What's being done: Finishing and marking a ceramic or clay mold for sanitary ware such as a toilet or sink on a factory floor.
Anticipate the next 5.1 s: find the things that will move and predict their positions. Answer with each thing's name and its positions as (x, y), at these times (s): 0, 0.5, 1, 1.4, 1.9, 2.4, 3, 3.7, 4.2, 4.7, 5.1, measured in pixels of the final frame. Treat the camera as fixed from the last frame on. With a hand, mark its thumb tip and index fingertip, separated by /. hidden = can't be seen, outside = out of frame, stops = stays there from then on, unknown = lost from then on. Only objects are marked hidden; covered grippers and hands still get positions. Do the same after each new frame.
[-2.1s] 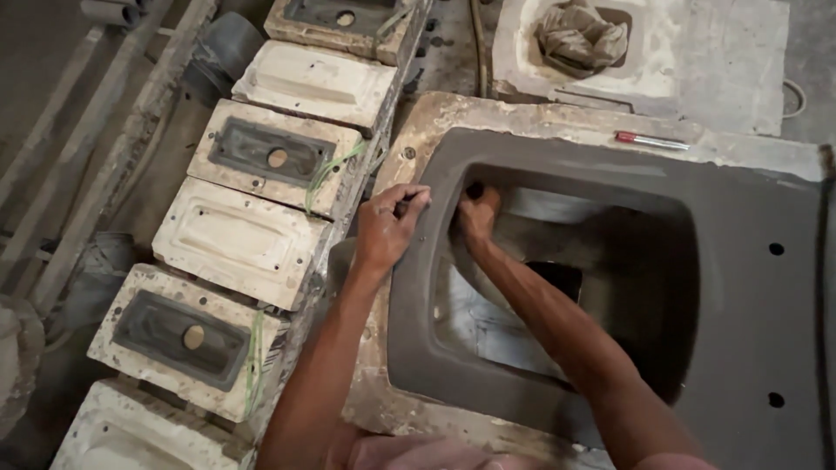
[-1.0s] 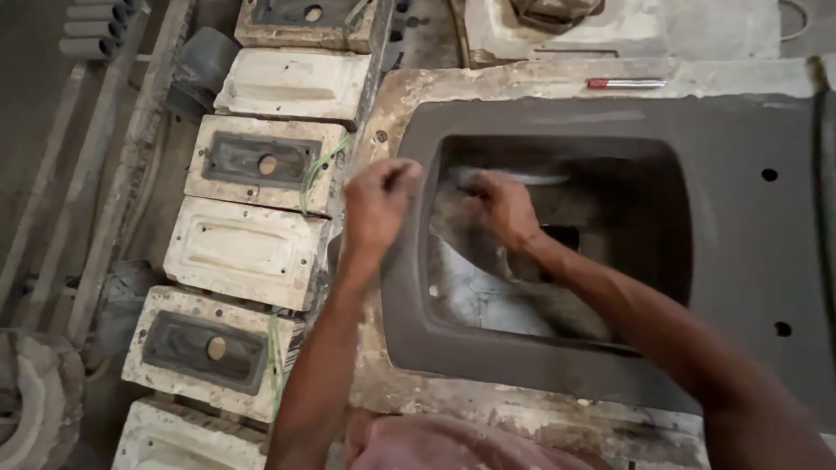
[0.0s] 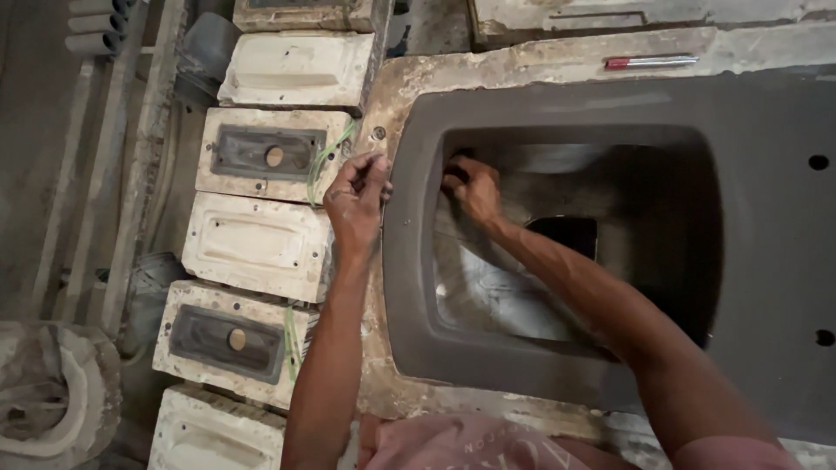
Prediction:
small hole-punch tool: (452, 172) (450, 171) (448, 170) (447, 176) (448, 173) (457, 192) (450, 191) (433, 199) stops
small lump of dark clay: (361, 180) (359, 181) (358, 179) (359, 182) (357, 176) (390, 187) (354, 176) (341, 183) (344, 190) stops
left hand: (382, 161)/(383, 156) (381, 163)/(382, 158) (382, 162)/(382, 156) (383, 163)/(381, 156) (374, 170)/(371, 152) (417, 183)/(411, 166) (375, 170)/(374, 159) (359, 171)/(358, 159) (361, 175)/(360, 162) stops
right hand: (445, 176)/(447, 165) (444, 178)/(446, 166) (444, 178)/(447, 161) (447, 180)/(445, 172) (441, 179)/(445, 162) (454, 199)/(459, 186) (448, 201)/(446, 188) (427, 207)/(425, 194) (425, 210)/(426, 196) (418, 207)/(422, 190) (428, 208)/(419, 195)

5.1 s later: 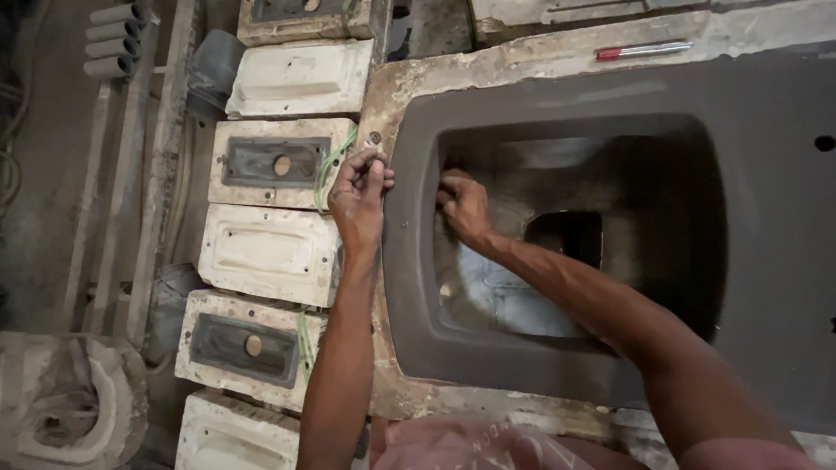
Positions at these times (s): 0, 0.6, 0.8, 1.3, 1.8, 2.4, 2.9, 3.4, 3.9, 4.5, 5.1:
small hole-punch tool: (444, 191) (443, 189) (444, 195) (465, 194) (439, 205) (432, 212) (430, 213) (432, 212) (435, 209) (450, 211) (451, 221)
small lump of dark clay: (362, 174) (357, 175) (375, 181) (426, 198) (352, 178) (346, 183) (347, 185) (351, 184) (352, 182) (387, 198) (365, 179)
left hand: (378, 163)/(376, 151) (375, 164)/(377, 153) (396, 169)/(397, 160) (455, 198)/(443, 181) (370, 163)/(368, 151) (366, 167)/(364, 157) (366, 169)/(364, 159) (369, 168)/(367, 160) (371, 165)/(370, 155) (419, 195)/(411, 182) (390, 171)/(383, 154)
right hand: (443, 196)/(434, 184) (439, 196)/(436, 181) (444, 202)/(444, 190) (453, 204)/(452, 187) (439, 218)/(434, 210) (429, 220)/(423, 208) (430, 219)/(422, 208) (430, 216)/(422, 203) (425, 218)/(418, 205) (452, 221)/(454, 212) (453, 228)/(448, 220)

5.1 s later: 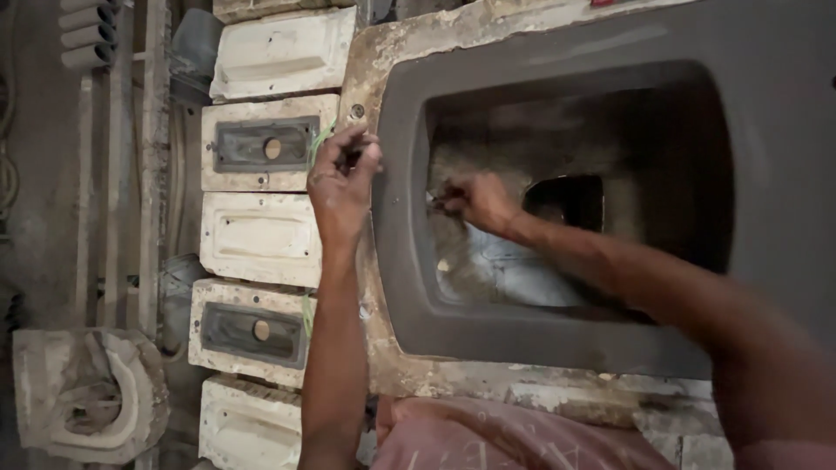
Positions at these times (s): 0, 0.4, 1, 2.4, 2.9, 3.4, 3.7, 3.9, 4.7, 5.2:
small hole-punch tool: (447, 195) (437, 205) (438, 211) (438, 211) (438, 209) (440, 210) (441, 208) (442, 211) (458, 191) (442, 222)
small lump of dark clay: (350, 157) (347, 161) (352, 164) (357, 164) (357, 163) (354, 160) (351, 164) (349, 165) (382, 175) (349, 160)
left hand: (375, 145)/(368, 129) (370, 142)/(368, 135) (374, 147)/(372, 140) (378, 149)/(376, 142) (378, 147)/(375, 140) (377, 146)/(374, 136) (373, 148)/(370, 137) (372, 149)/(373, 143) (413, 165)/(405, 157) (371, 147)/(369, 136)
right hand: (449, 202)/(444, 193) (438, 215)/(425, 203) (445, 219)/(432, 212) (446, 218)/(426, 209) (439, 217)/(430, 208) (434, 214)/(425, 209) (435, 214)/(424, 200) (439, 219)/(435, 209) (458, 200)/(455, 186) (451, 234)/(437, 227)

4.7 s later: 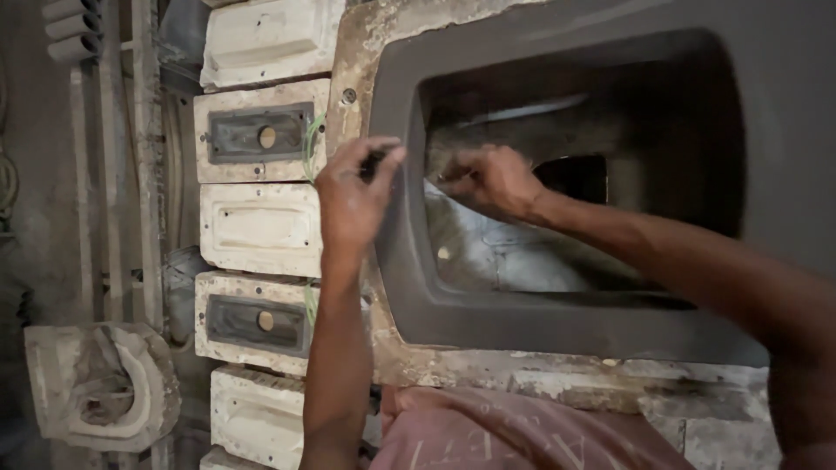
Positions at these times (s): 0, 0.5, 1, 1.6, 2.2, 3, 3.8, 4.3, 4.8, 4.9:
small hole-punch tool: (451, 178) (437, 210) (436, 214) (434, 214) (434, 211) (438, 210) (440, 182) (441, 228) stops
small lump of dark clay: (371, 164) (337, 151) (340, 155) (344, 154) (344, 152) (338, 151) (390, 178) (349, 153) stops
left hand: (403, 153)/(394, 145) (358, 136)/(356, 125) (362, 139)/(359, 131) (366, 138)/(365, 129) (367, 135)/(364, 125) (356, 146)/(351, 123) (423, 172)/(413, 162) (372, 139)/(368, 126) stops
right hand: (452, 187)/(448, 172) (446, 222)/(431, 215) (431, 227)/(425, 215) (435, 222)/(419, 217) (435, 219)/(421, 212) (438, 221)/(430, 215) (440, 191)/(440, 174) (445, 241)/(438, 230) (438, 250)/(436, 241) (438, 250)/(435, 241)

